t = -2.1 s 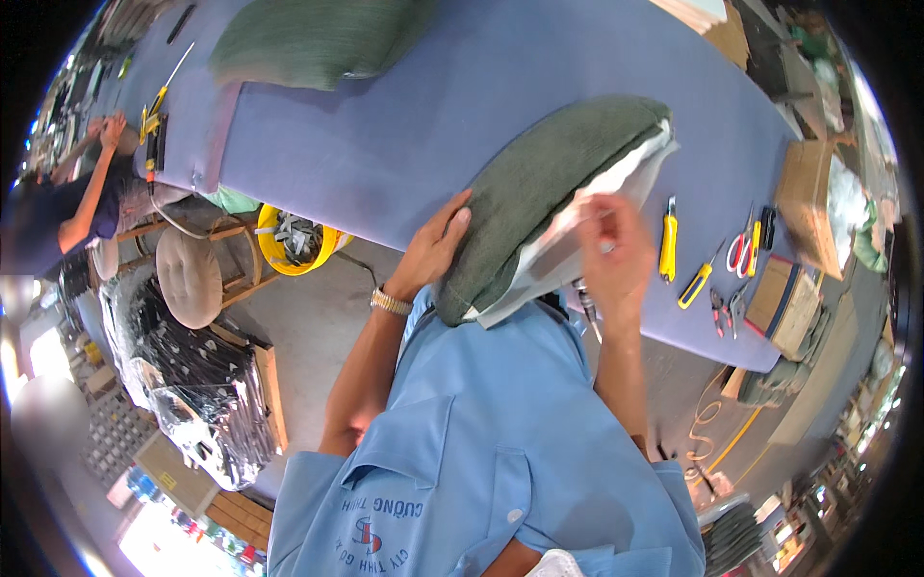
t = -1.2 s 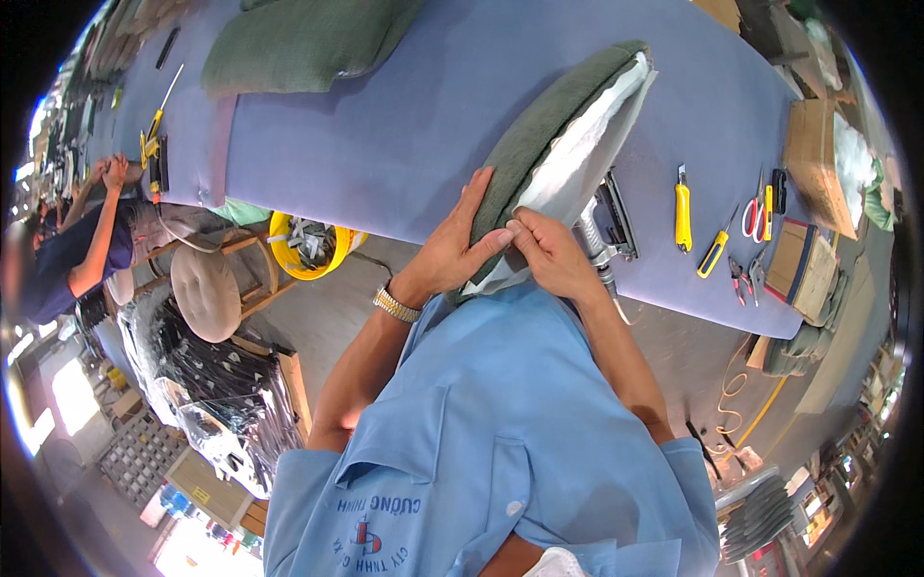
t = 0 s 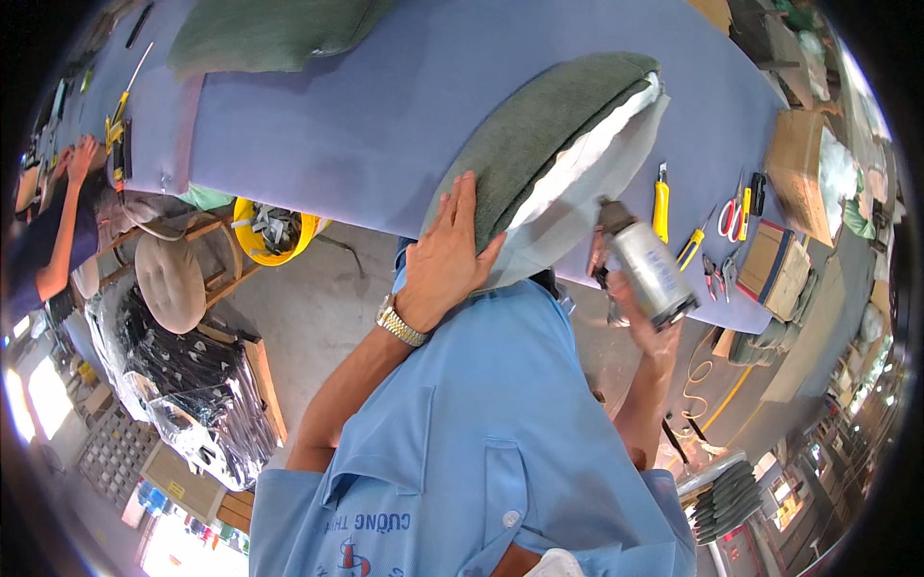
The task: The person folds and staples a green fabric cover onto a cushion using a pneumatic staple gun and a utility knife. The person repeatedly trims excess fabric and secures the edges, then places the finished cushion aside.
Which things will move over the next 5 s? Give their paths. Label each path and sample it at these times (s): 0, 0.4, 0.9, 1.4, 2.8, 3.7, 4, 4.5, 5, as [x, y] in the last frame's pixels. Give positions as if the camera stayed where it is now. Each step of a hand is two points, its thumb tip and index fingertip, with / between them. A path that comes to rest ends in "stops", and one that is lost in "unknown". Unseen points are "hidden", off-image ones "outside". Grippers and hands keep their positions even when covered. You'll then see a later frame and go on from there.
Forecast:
silver pneumatic staple gun: [641, 265] [545, 277] [538, 282] [535, 287] [525, 300] [511, 300] [511, 301] [509, 313] [506, 312]
left hand: [500, 239]/[463, 172] [489, 251]/[466, 173] [487, 257]/[471, 178] [492, 255]/[475, 173] [473, 275]/[457, 193] [464, 275]/[449, 193] [459, 275]/[444, 203] [461, 280]/[459, 216] [452, 274]/[432, 212]
right hand: [607, 279]/[624, 246] [535, 295]/[537, 234] [528, 293]/[529, 237] [520, 296]/[522, 243] [513, 310]/[513, 251] [499, 310]/[501, 251] [500, 313]/[500, 254] [499, 320]/[498, 263] [495, 317]/[494, 259]

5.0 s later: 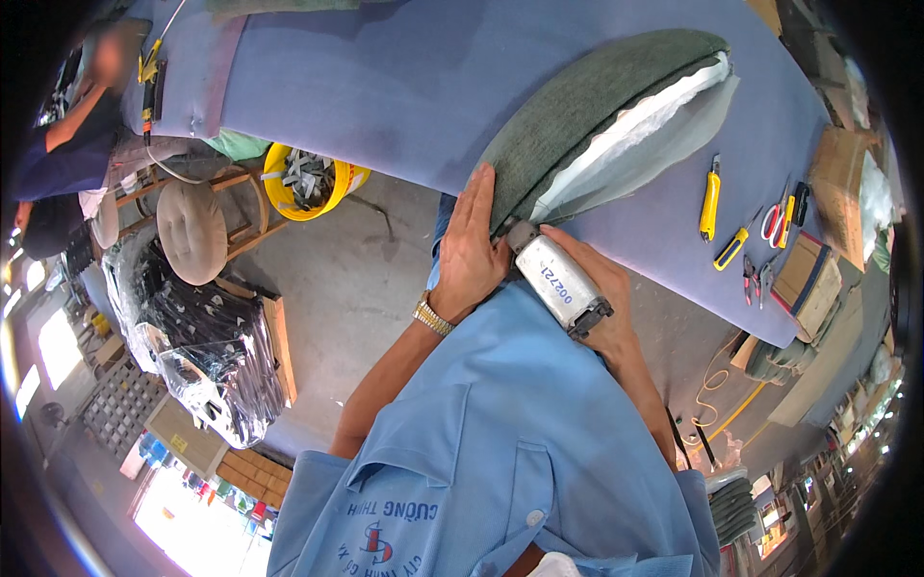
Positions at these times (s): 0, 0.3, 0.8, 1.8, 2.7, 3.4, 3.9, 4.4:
green fabric cushion with white lining: [601, 136] [602, 136] [601, 132] [597, 140] [625, 50] [527, 85] [531, 95] [539, 96]
silver pneumatic staple gun: [557, 281] [560, 280] [555, 289] [650, 202] stops
left hand: [497, 238]/[484, 168] [498, 240]/[486, 170] [495, 248]/[488, 173] [548, 239]/[494, 156] [557, 246]/[532, 137] [368, 168]/[374, 150] [426, 174]/[470, 170] [481, 136]/[491, 155]
right hand: [543, 286]/[549, 223] [545, 286]/[546, 226] [538, 297]/[538, 232] [665, 124]/[671, 116] [623, 75]/[644, 41] [524, 73]/[521, 35] [711, 204]/[715, 202] [683, 188]/[702, 187]

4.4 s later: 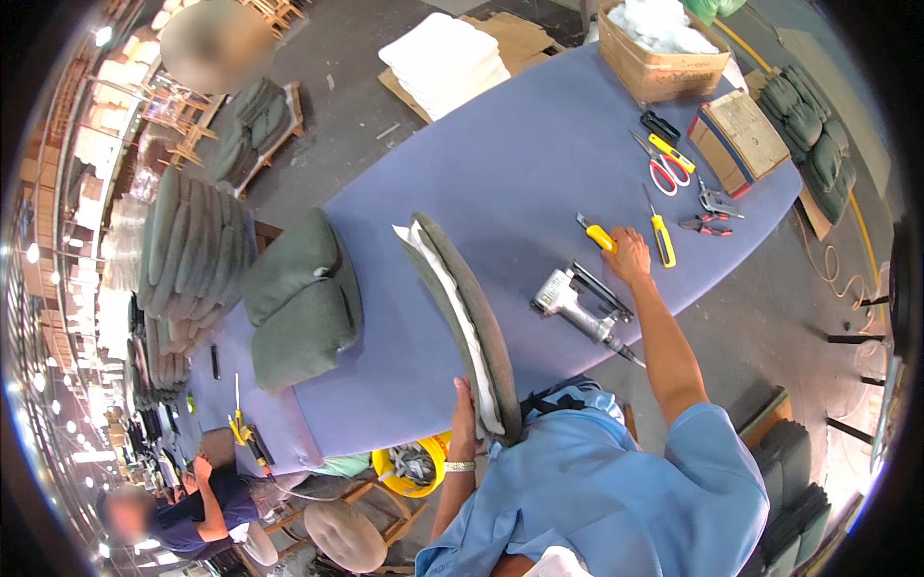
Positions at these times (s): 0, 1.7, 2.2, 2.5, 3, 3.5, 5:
green fabric cushion with white lining: [465, 326] [472, 314] [475, 305] [475, 305] [476, 308] [473, 309] [466, 313]
yellow utility knife: [601, 237] [472, 216] [469, 210] [469, 213] [471, 218] [477, 237] [484, 262]
left hand: [454, 380]/[479, 379] [432, 215]/[434, 226] [433, 208]/[434, 221] [432, 209]/[433, 222] [431, 208]/[432, 222] [426, 209]/[429, 224] [448, 206]/[445, 216]
right hand: [604, 253]/[612, 233] [455, 218]/[457, 201] [453, 216]/[453, 196] [453, 218]/[453, 198] [455, 223]/[455, 205] [463, 243]/[461, 222] [467, 261]/[468, 242]

